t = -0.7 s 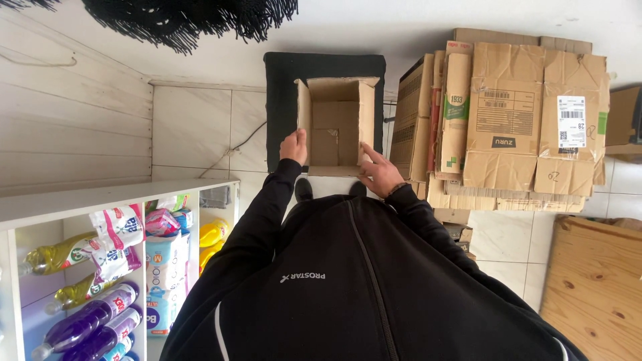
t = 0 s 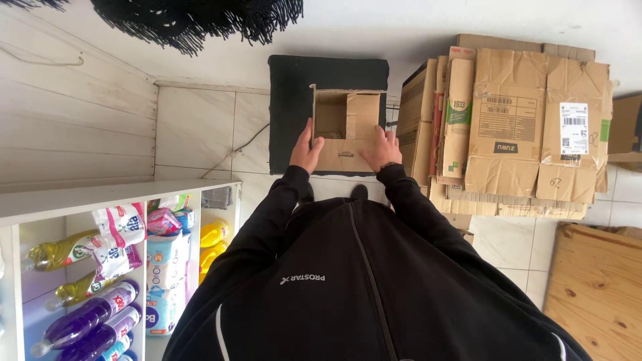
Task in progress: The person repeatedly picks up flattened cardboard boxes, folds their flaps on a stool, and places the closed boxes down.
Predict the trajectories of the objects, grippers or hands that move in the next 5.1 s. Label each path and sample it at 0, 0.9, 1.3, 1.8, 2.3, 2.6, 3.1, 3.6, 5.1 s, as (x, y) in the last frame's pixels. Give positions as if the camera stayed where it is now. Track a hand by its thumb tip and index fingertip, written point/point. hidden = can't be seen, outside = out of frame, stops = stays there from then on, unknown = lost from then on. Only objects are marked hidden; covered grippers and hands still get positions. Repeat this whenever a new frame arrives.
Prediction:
small brown cardboard box: (347, 130) (346, 127) (345, 125) (347, 126) (349, 125) (349, 125) (348, 127) (350, 128) (361, 132)
left hand: (322, 135)/(310, 117) (343, 179)/(341, 142) (343, 167)/(339, 142) (345, 167)/(337, 142) (344, 168)/(338, 142) (343, 166)/(338, 141) (343, 166)/(337, 140) (343, 167)/(340, 141) (322, 139)/(315, 114)
right hand: (360, 152)/(376, 127) (345, 130)/(364, 88) (348, 125)/(368, 88) (364, 110)/(368, 89) (381, 107)/(387, 90) (382, 108)/(378, 87) (383, 103)/(368, 101) (352, 107)/(366, 78) (404, 138)/(396, 131)

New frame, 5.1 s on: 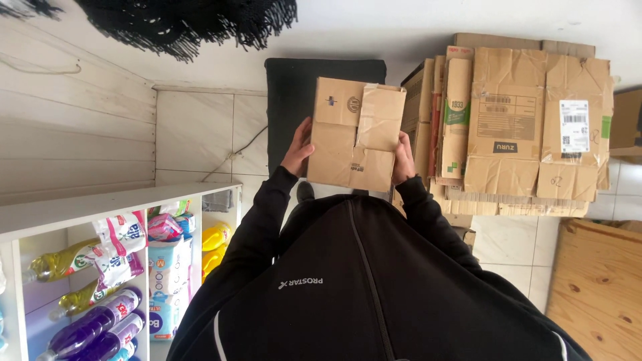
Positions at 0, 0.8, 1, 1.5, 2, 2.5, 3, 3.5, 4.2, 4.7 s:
small brown cardboard box: (356, 134) (385, 170) (387, 194) (397, 279) (493, 335) (475, 286) (431, 221) (424, 221) (432, 230) (466, 253)
left hand: (317, 143)/(309, 117) (345, 201)/(337, 154) (340, 218)/(341, 172) (364, 272)/(376, 235) (443, 332)/(431, 279) (439, 277)/(424, 243) (407, 211)/(393, 198) (420, 205)/(413, 201) (409, 228)/(395, 210) (435, 295)/(418, 259)
right hand: (400, 139)/(392, 131) (428, 189)/(427, 148) (426, 220)/(431, 177) (411, 316)/(432, 286) outside/(500, 357) (471, 327)/(495, 313) (455, 234)/(459, 227) (445, 218)/(447, 216) (452, 241)/(463, 239) (431, 303)/(446, 289)

